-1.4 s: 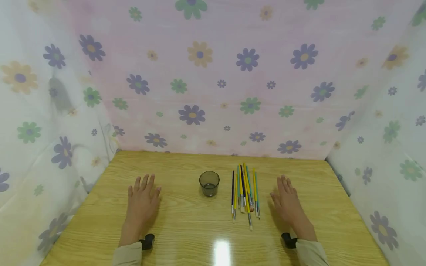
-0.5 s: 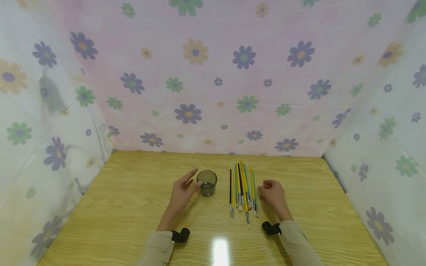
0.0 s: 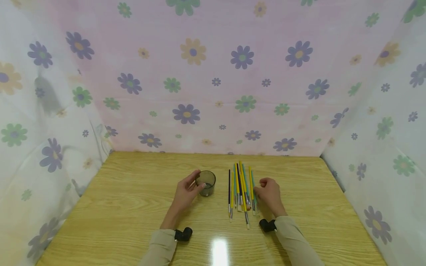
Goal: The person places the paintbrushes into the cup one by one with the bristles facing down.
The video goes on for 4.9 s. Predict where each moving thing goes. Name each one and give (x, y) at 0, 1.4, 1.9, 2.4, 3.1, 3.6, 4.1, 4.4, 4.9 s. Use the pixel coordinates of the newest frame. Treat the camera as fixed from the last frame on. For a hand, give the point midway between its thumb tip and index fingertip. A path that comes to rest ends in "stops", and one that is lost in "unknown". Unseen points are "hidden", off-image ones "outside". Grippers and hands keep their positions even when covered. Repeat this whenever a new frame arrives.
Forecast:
teal paintbrush: (254, 194) (258, 190) (258, 188) (255, 179) (231, 163) (218, 165) (215, 170) stops
right hand: (254, 185) (254, 187) (255, 183) (250, 177) (225, 163) (213, 164) (212, 167) (212, 168) (220, 174)

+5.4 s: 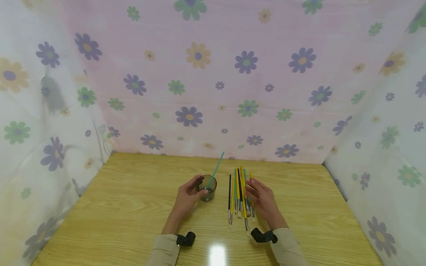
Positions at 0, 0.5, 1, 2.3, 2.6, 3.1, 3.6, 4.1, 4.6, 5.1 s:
yellow paintbrush: (252, 197) (252, 197) (252, 197) (257, 197) (256, 196) (250, 186) (241, 174) (233, 170) (225, 170) (220, 172)
right hand: (247, 180) (256, 186) (251, 191) (253, 191) (252, 191) (246, 183) (238, 172) (230, 168) (221, 167) (217, 170)

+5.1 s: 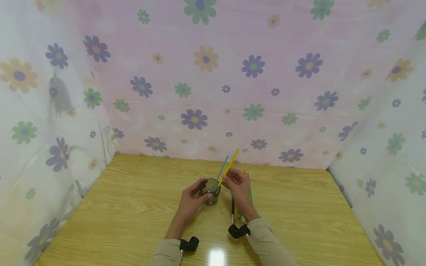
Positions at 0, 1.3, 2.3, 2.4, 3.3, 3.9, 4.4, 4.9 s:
teal paintbrush: (250, 194) (250, 194) (250, 194) (250, 194) (255, 196) (258, 196) (261, 196) (255, 192)
right hand: (221, 173) (232, 189) (258, 196) (257, 196) (254, 195) (255, 194) (256, 193) (252, 191)

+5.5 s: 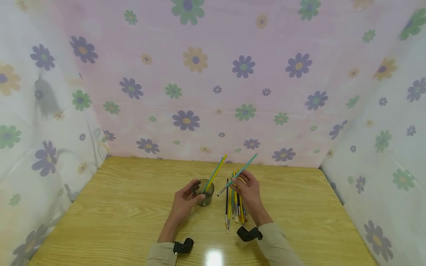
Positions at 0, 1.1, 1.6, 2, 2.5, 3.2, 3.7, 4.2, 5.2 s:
teal paintbrush: (237, 175) (215, 180) stops
right hand: (230, 176) (213, 174) (221, 179) (238, 178) (247, 184) (240, 188) (242, 190) (240, 189) (244, 186)

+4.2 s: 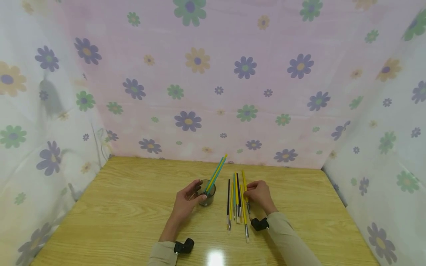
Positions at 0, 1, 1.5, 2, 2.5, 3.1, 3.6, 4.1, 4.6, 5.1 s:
yellow paintbrush with wide brown bristles: (246, 195) (249, 193) (249, 187) (245, 184) (238, 175) (231, 170) (226, 170) (221, 172) (218, 177) (218, 177)
right hand: (241, 190) (245, 187) (245, 183) (241, 182) (236, 172) (227, 168) (221, 171) (217, 171) (217, 175) (222, 187)

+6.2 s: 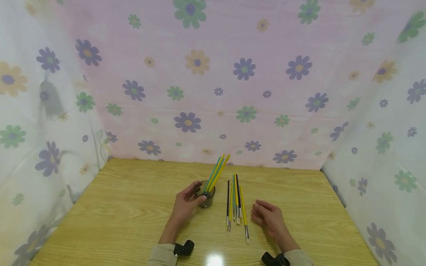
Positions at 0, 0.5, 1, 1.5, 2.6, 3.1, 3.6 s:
right hand: (252, 204) (246, 207) stops

